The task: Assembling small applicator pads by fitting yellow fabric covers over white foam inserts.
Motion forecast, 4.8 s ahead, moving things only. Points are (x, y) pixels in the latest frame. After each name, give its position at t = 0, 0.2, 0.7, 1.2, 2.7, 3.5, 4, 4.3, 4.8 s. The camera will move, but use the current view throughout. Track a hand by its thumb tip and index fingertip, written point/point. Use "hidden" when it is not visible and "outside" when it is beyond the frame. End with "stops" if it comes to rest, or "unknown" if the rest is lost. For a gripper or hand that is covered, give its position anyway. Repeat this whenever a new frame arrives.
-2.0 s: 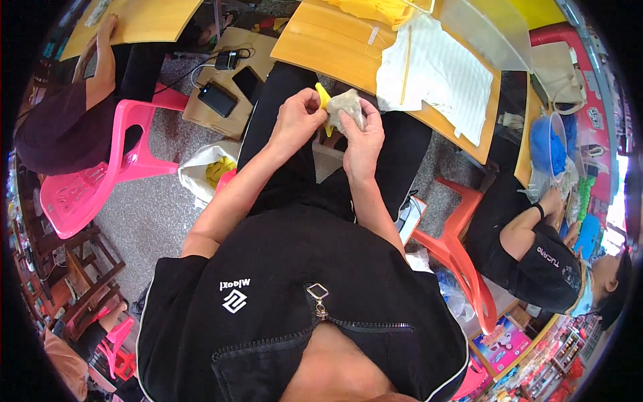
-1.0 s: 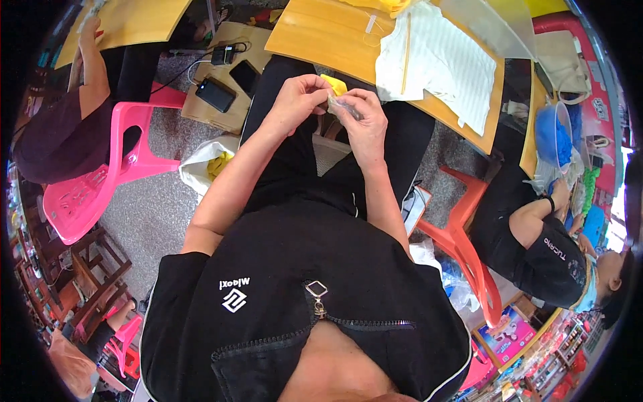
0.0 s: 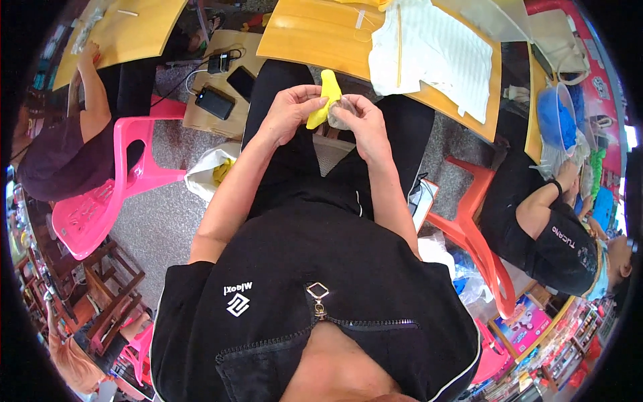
yellow fabric cover: (325, 98) (325, 106) (323, 107) (323, 102) (313, 101) (311, 97) (313, 101) (311, 95) (330, 34)
grey-white insert pouch: (341, 113) (344, 114) (339, 115) (340, 113) (329, 110) (324, 103) (325, 100) (321, 98) (349, 54)
left hand: (325, 99)/(327, 92) (325, 107)/(327, 96) (324, 105)/(327, 97) (328, 102)/(326, 90) (325, 106)/(328, 98) (307, 87)/(312, 85) (309, 87)/(319, 88) (310, 87)/(319, 86) (290, 89)/(309, 85)
right hand: (338, 104)/(339, 98) (337, 106)/(341, 101) (336, 105)/(338, 100) (331, 109)/(335, 107) (333, 105)/(336, 95) (319, 113)/(325, 99) (323, 109)/(331, 94) (317, 114)/(321, 99) (342, 58)/(348, 46)

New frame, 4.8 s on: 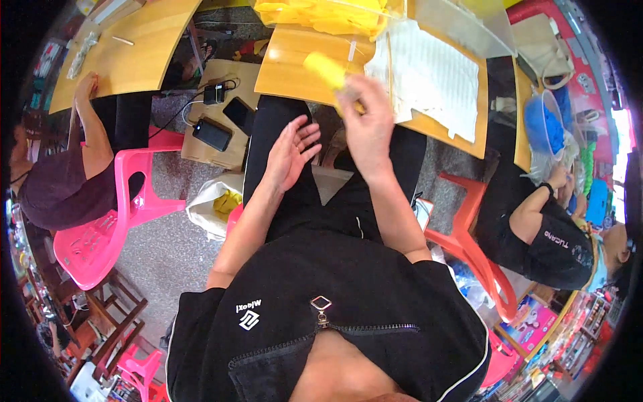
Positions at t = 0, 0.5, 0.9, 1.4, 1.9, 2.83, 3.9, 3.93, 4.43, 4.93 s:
yellow fabric cover: (330, 72) (326, 67) (310, 93) (297, 105) (295, 123) (304, 137) (307, 133) (305, 132) (308, 134) (297, 135)
grey-white insert pouch: (349, 92) (337, 70) (326, 89) (314, 109) (306, 121) (319, 133) (322, 128) (320, 130) hidden hidden
left hand: (292, 124)/(309, 119) (309, 136)/(327, 141) (299, 104)/(311, 99) (297, 103)/(304, 98) (294, 105)/(306, 110) (317, 138)/(319, 124) (313, 137)/(309, 125) (313, 137)/(309, 126) (317, 139)/(315, 127) (295, 118)/(310, 132)
right hand: (342, 97)/(348, 85) (337, 71)/(336, 61) (324, 95)/(324, 86) (313, 124)/(315, 112) (319, 129)/(321, 118) (315, 133)/(318, 128) (327, 137)/(328, 131) (328, 137)/(328, 131) (327, 135)/(323, 129) (311, 150)/(305, 142)

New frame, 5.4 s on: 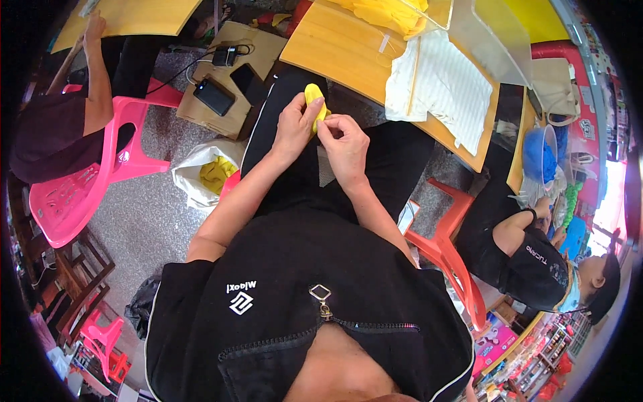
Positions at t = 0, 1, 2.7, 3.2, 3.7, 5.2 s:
yellow fabric cover: (315, 105) (319, 109) (353, 54) (330, 86) (306, 78) (226, 186)
left hand: (320, 99)/(316, 108) (319, 100)/(322, 111) (312, 111)/(332, 115) (318, 83)/(321, 61) (304, 71)/(308, 67) (232, 186)/(228, 183)
right hand: (322, 122)/(325, 122) (324, 120)/(326, 119) (362, 51)/(363, 53) (335, 70)/(335, 70) (322, 90)/(326, 80) (351, 121)/(349, 116)

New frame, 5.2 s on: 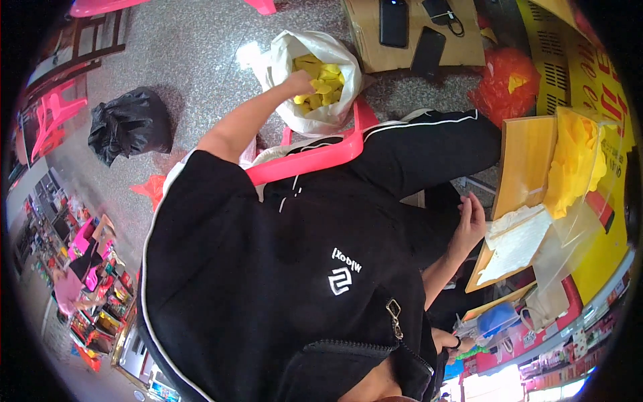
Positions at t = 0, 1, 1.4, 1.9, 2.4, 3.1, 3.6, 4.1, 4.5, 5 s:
yellow fabric cover: hidden hidden (599, 154) (568, 215) (450, 152) (444, 146) (445, 147) (442, 146) (438, 144) (431, 143)
bunch of grey-white insert pouches: hidden (564, 261) (564, 261) (564, 261) (564, 261) (550, 247) (568, 300) (521, 251) stops
left hand: (313, 93)/(311, 86) (283, 120)/(283, 108) (316, 79)/(323, 62) (544, 225)/(568, 237) (452, 140)/(453, 138) (449, 134)/(447, 135) (449, 135)/(449, 135) (447, 134)/(447, 134) (441, 131)/(441, 132) (437, 131)/(434, 130)
right hand: (469, 200)/(471, 193) (604, 187)/(603, 184) (602, 161)/(603, 162) (575, 236)/(571, 230) (561, 264)/(569, 265) (542, 249)/(551, 240) (562, 295)/(575, 291) (564, 267)/(564, 265) (546, 241)/(548, 235) (558, 241)/(565, 229)

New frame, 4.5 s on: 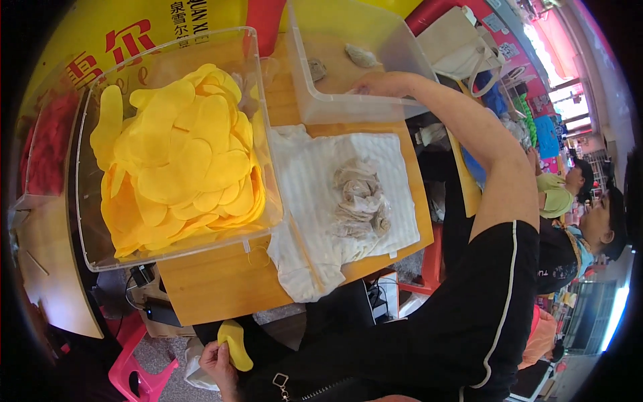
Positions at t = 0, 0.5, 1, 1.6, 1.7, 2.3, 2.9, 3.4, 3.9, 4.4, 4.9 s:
yellow fabric cover: (235, 344) (236, 347) (233, 343) (247, 351) (258, 363) (309, 376) (296, 361) (299, 360) (299, 360) (292, 351) (286, 354)
grey-white insert pouch: (362, 55) (355, 62) (373, 49) hidden hidden hidden hidden hidden hidden hidden hidden
grey-white insert pouch: (315, 69) (315, 69) (363, 46) hidden hidden hidden hidden hidden hidden hidden hidden
left hand: (223, 344)/(224, 344) (225, 345)/(225, 344) (220, 343)/(221, 342) (227, 359)/(227, 347) (241, 368)/(241, 357) (297, 386)/(296, 374) (304, 362)/(299, 362) (291, 361)/(294, 358) (289, 359)/(289, 357) (284, 350)/(286, 340) (281, 349)/(281, 338)
right hand: (361, 98)/(355, 90) (362, 68)/(343, 54) (380, 55)/(366, 36) (340, 226)/(347, 183) (318, 295)/(315, 256) (313, 376)/(303, 349) (310, 361)/(308, 352) (310, 358)/(309, 349) (307, 361)/(306, 352) (299, 364)/(297, 357) (292, 368)/(292, 361)

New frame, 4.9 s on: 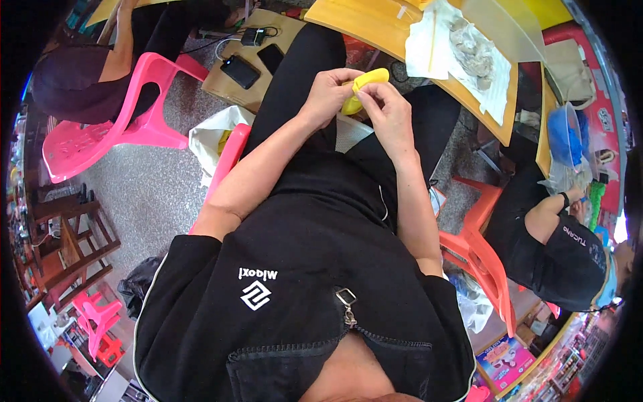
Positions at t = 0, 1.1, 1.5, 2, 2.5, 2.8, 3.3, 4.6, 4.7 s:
yellow fabric cover: (364, 86) (357, 90) (362, 105) (360, 86) (361, 81) (361, 79) (359, 57) (339, 33) (341, 36)
left hand: (361, 85)/(368, 78) (356, 86)/(354, 80) (365, 97)/(372, 98) (363, 87)/(363, 84) (353, 77)/(351, 76) (354, 79)/(354, 72) (356, 61)/(355, 49) (345, 40)/(350, 30) (345, 42)/(350, 31)
right hand: (361, 93)/(365, 92) (372, 87)/(372, 82) (370, 87)/(366, 83) (376, 84)/(376, 83) (373, 79)/(369, 81) (374, 78)/(370, 79) (363, 82)/(360, 84) (348, 44)/(351, 35) (349, 44)/(353, 35)

